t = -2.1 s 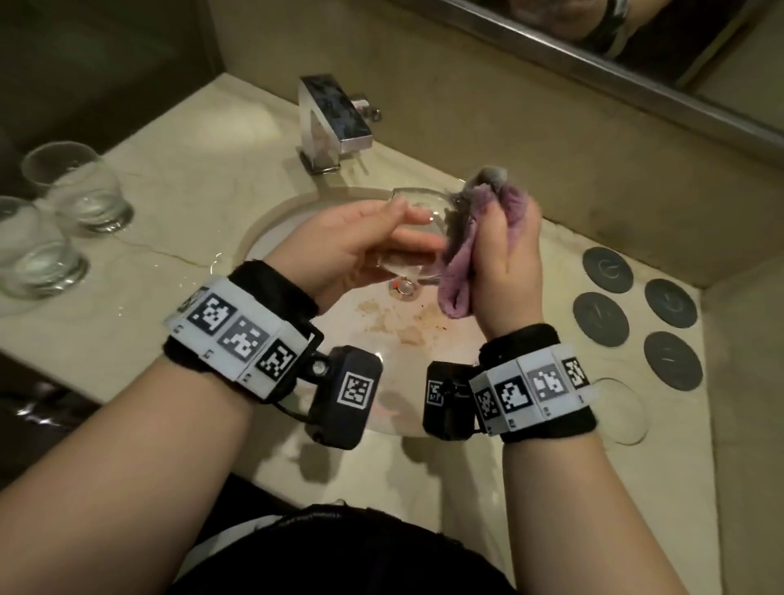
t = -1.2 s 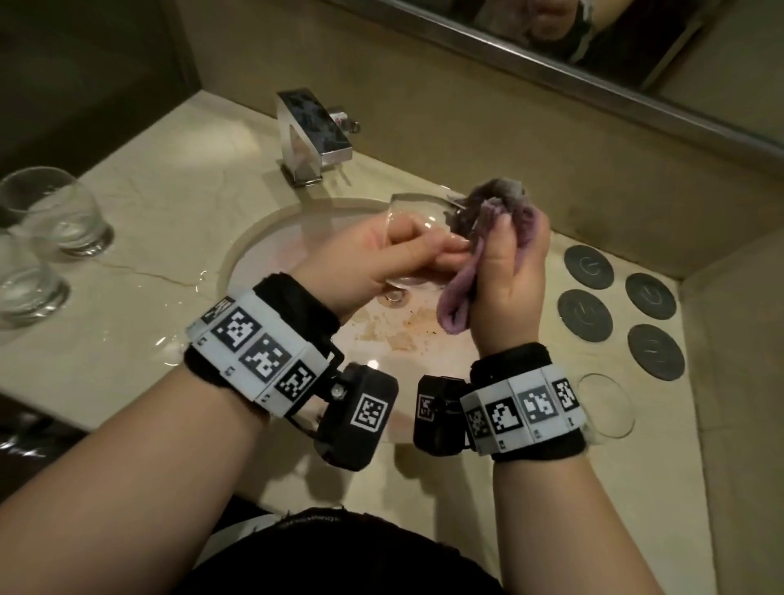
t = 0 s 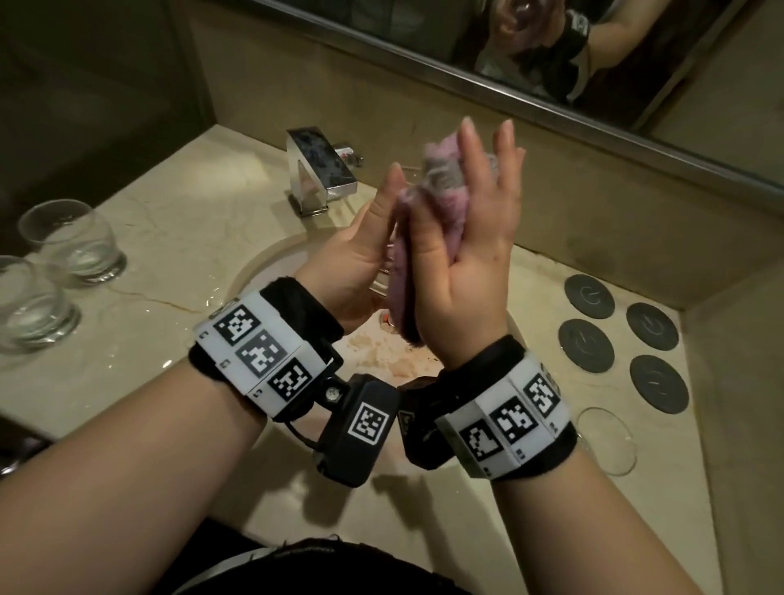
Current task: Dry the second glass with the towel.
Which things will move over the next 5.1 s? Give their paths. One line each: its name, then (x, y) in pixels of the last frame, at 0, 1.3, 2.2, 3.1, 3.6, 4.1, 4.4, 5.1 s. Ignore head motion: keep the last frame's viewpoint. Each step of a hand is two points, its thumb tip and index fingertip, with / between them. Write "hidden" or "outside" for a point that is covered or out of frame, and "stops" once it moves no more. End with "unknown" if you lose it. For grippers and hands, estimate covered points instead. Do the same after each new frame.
clear drinking glass: (394, 239) (386, 209) (407, 231) (387, 274) (397, 215) (410, 247) (393, 270) (405, 262)
purple and grey towel: (431, 221) (420, 228) (456, 229) (427, 230) (409, 258) (457, 253) (419, 250) (448, 232)
left hand: (417, 171)/(446, 198) (403, 178)/(404, 184) (422, 200)/(408, 201) (416, 205)/(447, 217) (407, 192)/(429, 219) (392, 191)/(425, 226) (412, 190)/(465, 244) (396, 198)/(444, 238)
right hand: (424, 192)/(467, 132) (408, 216)/(457, 149) (475, 180)/(451, 179) (422, 219)/(452, 153) (410, 265)/(453, 187) (469, 224)/(435, 219) (421, 241)/(454, 161) (456, 193)/(447, 158)

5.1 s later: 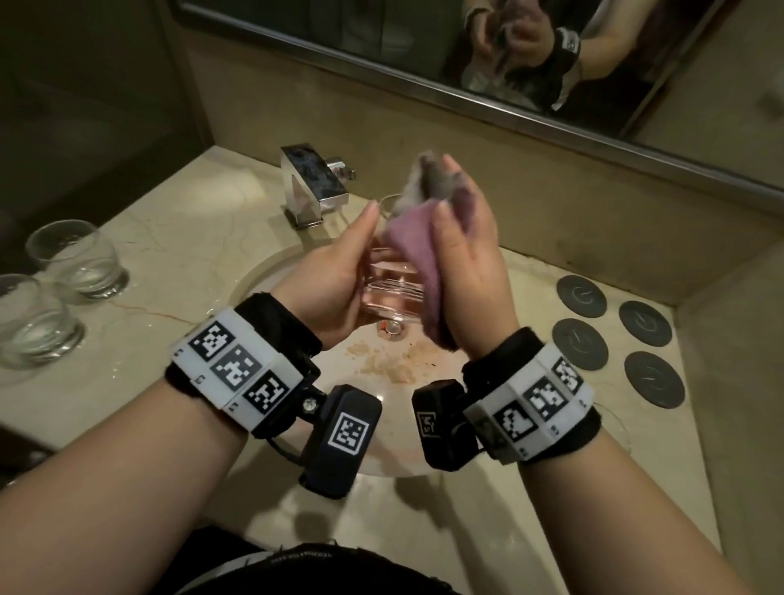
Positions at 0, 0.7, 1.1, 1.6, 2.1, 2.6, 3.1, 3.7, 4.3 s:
clear drinking glass: (392, 264) (399, 267) (392, 219) (398, 252) (372, 257) (371, 198) (399, 229) (366, 225) (375, 239)
purple and grey towel: (429, 233) (448, 234) (403, 257) (454, 240) (396, 227) (384, 234) (455, 237) (419, 232) (432, 226)
left hand: (380, 204)/(428, 240) (400, 201)/(434, 254) (393, 168)/(422, 232) (419, 221)/(429, 264) (369, 184)/(421, 219) (364, 166)/(384, 200) (396, 240)/(391, 215) (351, 188)/(373, 222) (356, 200)/(384, 228)
right hand: (433, 196)/(425, 165) (457, 182)/(424, 179) (399, 256)/(447, 199) (468, 202)/(421, 209) (408, 197)/(422, 152) (384, 233)/(428, 172) (465, 174)/(466, 192) (415, 274)/(421, 208) (448, 213)/(486, 189)

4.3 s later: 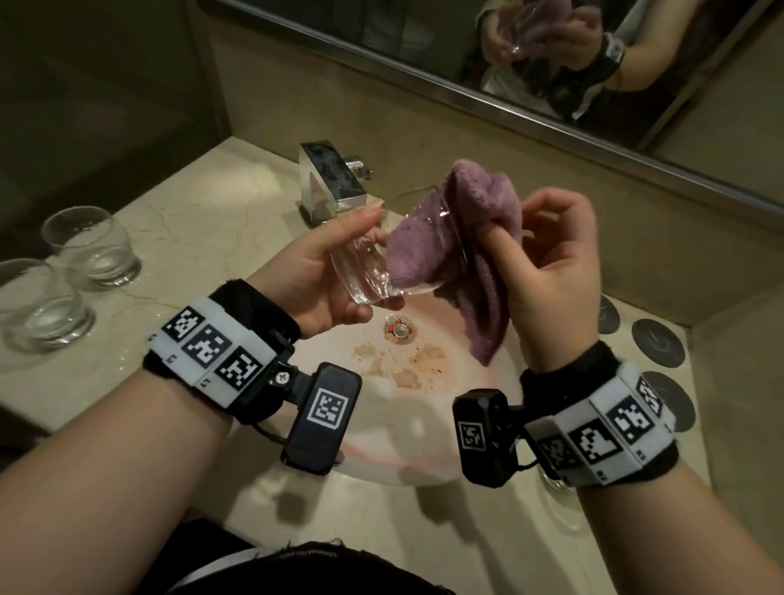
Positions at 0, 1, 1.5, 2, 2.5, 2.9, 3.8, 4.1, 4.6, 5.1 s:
clear drinking glass: (398, 248) (404, 269) (385, 268) (313, 273) (273, 252) (285, 248) (306, 250) (339, 250) (335, 266) (296, 248)
purple and grey towel: (459, 239) (408, 289) (398, 276) (322, 278) (282, 266) (277, 260) (311, 259) (348, 262) (362, 276) (411, 259)
left hand: (382, 208)/(407, 236) (408, 224)/(436, 272) (365, 208)/(395, 257) (256, 239)/(305, 239) (253, 216)/(258, 208) (255, 199)/(284, 223) (246, 183)/(305, 220) (302, 200)/(306, 203) (318, 256)/(319, 199) (236, 195)/(275, 218)
right hand: (476, 227)/(519, 204) (417, 334)/(383, 267) (370, 312)/(366, 261) (304, 302)/(298, 271) (238, 287)/(261, 251) (249, 289)/(256, 238) (284, 287)/(292, 240) (309, 290)/(322, 246) (344, 276)/(336, 254) (426, 252)/(419, 230)

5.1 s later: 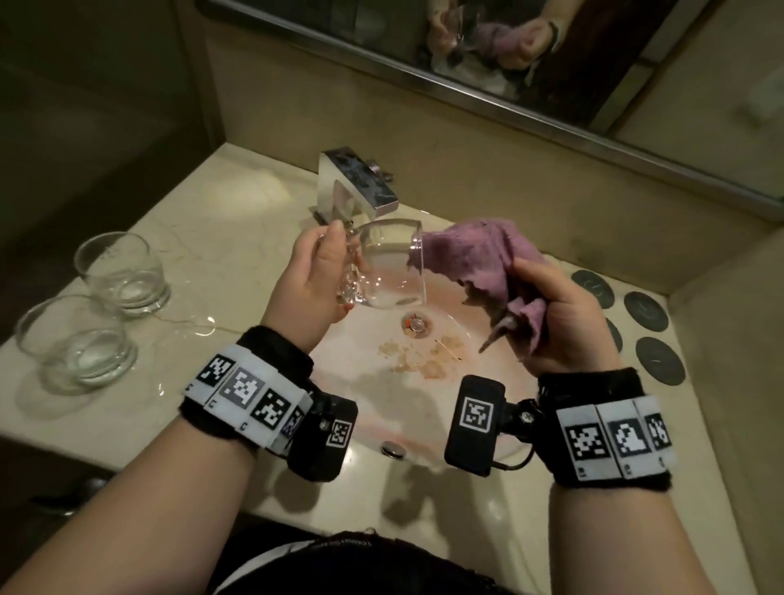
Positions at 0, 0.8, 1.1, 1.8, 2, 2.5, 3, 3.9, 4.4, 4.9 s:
clear drinking glass: (382, 263) (380, 262) (380, 269) (397, 274) (397, 260) (401, 256) (392, 267) (366, 264) (377, 259) (382, 265)
purple and grey towel: (488, 264) (436, 265) (400, 288) (393, 294) (399, 275) (404, 271) (408, 281) (372, 266) (384, 268) (388, 274)
left hand: (332, 218)/(351, 234) (337, 219)/(383, 259) (335, 218)/(381, 268) (360, 218)/(382, 266) (352, 203)/(382, 240) (355, 197)/(384, 245) (334, 202)/(386, 234) (321, 228)/(329, 225) (332, 222)/(343, 229) (334, 221)/(353, 238)
right hand: (507, 257)/(489, 236) (435, 230)/(470, 231) (410, 292)/(395, 271) (403, 337)/(374, 294) (377, 291)/(363, 275) (373, 304)/(370, 273) (377, 315)/(381, 287) (345, 290)/(343, 260) (352, 290)/(354, 256) (353, 294)/(358, 257)

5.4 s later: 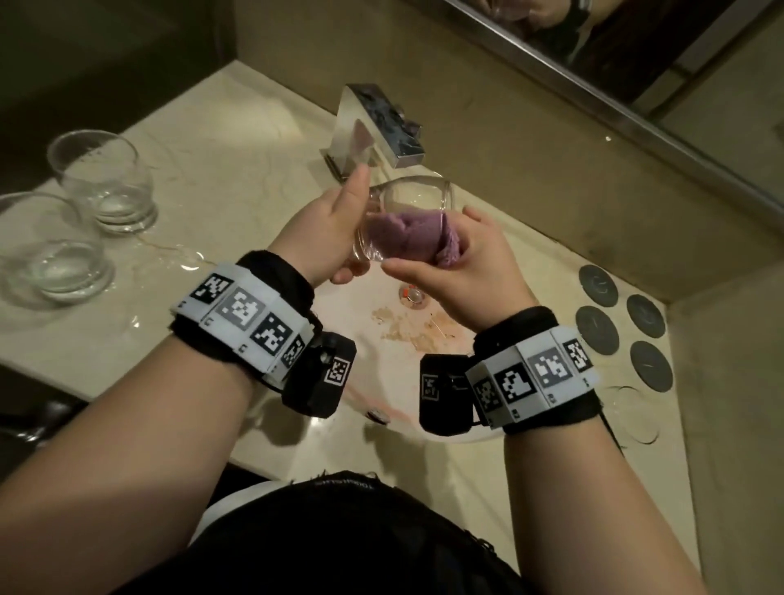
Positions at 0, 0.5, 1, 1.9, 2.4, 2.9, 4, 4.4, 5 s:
clear drinking glass: (404, 221) (402, 213) (407, 202) (408, 196) (400, 212) (395, 214) (372, 174) (375, 181) (404, 171)
purple and grey towel: (414, 236) (414, 231) (422, 216) (411, 213) (411, 218) (396, 220) (514, 210) (475, 208) (462, 211)
left hand: (369, 162)/(384, 209) (354, 140)/(390, 209) (349, 120)/(377, 161) (369, 120)/(383, 160) (371, 115)/(390, 193) (368, 139)/(386, 209) (321, 91)/(352, 130) (327, 98)/(361, 164) (412, 151)/(376, 172)
right hand: (366, 254)/(377, 220) (373, 256)/(384, 230) (385, 243)/(396, 196) (369, 228)/(377, 182) (382, 247)/(388, 203) (356, 240)/(357, 226) (527, 180)/(503, 163) (481, 178)/(463, 174) (464, 184)/(456, 175)

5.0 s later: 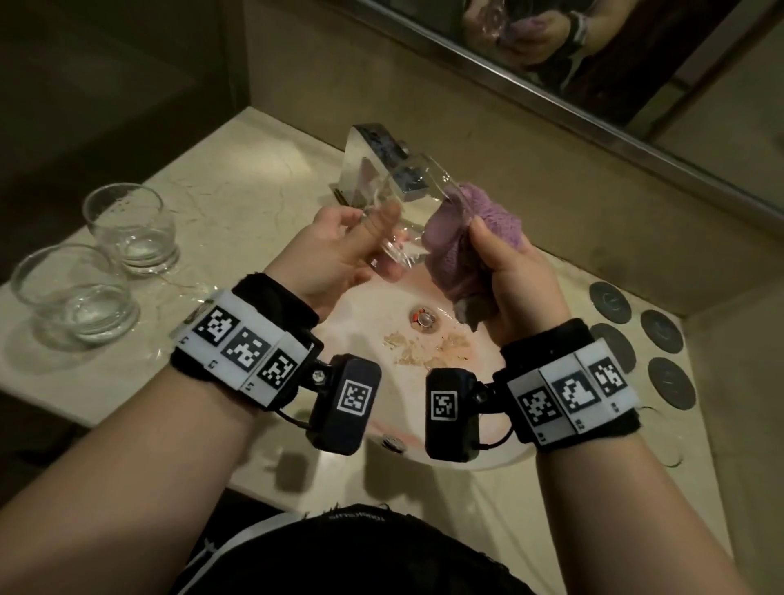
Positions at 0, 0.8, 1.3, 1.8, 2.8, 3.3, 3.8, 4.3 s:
clear drinking glass: (410, 211) (403, 204) (386, 193) (408, 227) (382, 231) (425, 209) (440, 214) (526, 270)
purple and grey towel: (468, 243) (438, 282) (444, 282) (443, 159) (417, 194) (484, 206) (483, 223) (523, 227)
left hand: (417, 197)/(383, 211) (437, 276)/(389, 166) (424, 228)/(372, 141) (409, 199)/(415, 195) (382, 167)/(440, 187) (395, 166)/(427, 183) (443, 212)/(474, 220) (568, 326)/(501, 201)
right hand: (468, 218)/(460, 209) (460, 250)/(412, 243) (473, 246)/(431, 234) (444, 175)/(455, 122) (437, 212)/(432, 161) (522, 176)/(457, 167) (509, 189)/(446, 230) (572, 240)/(540, 235)

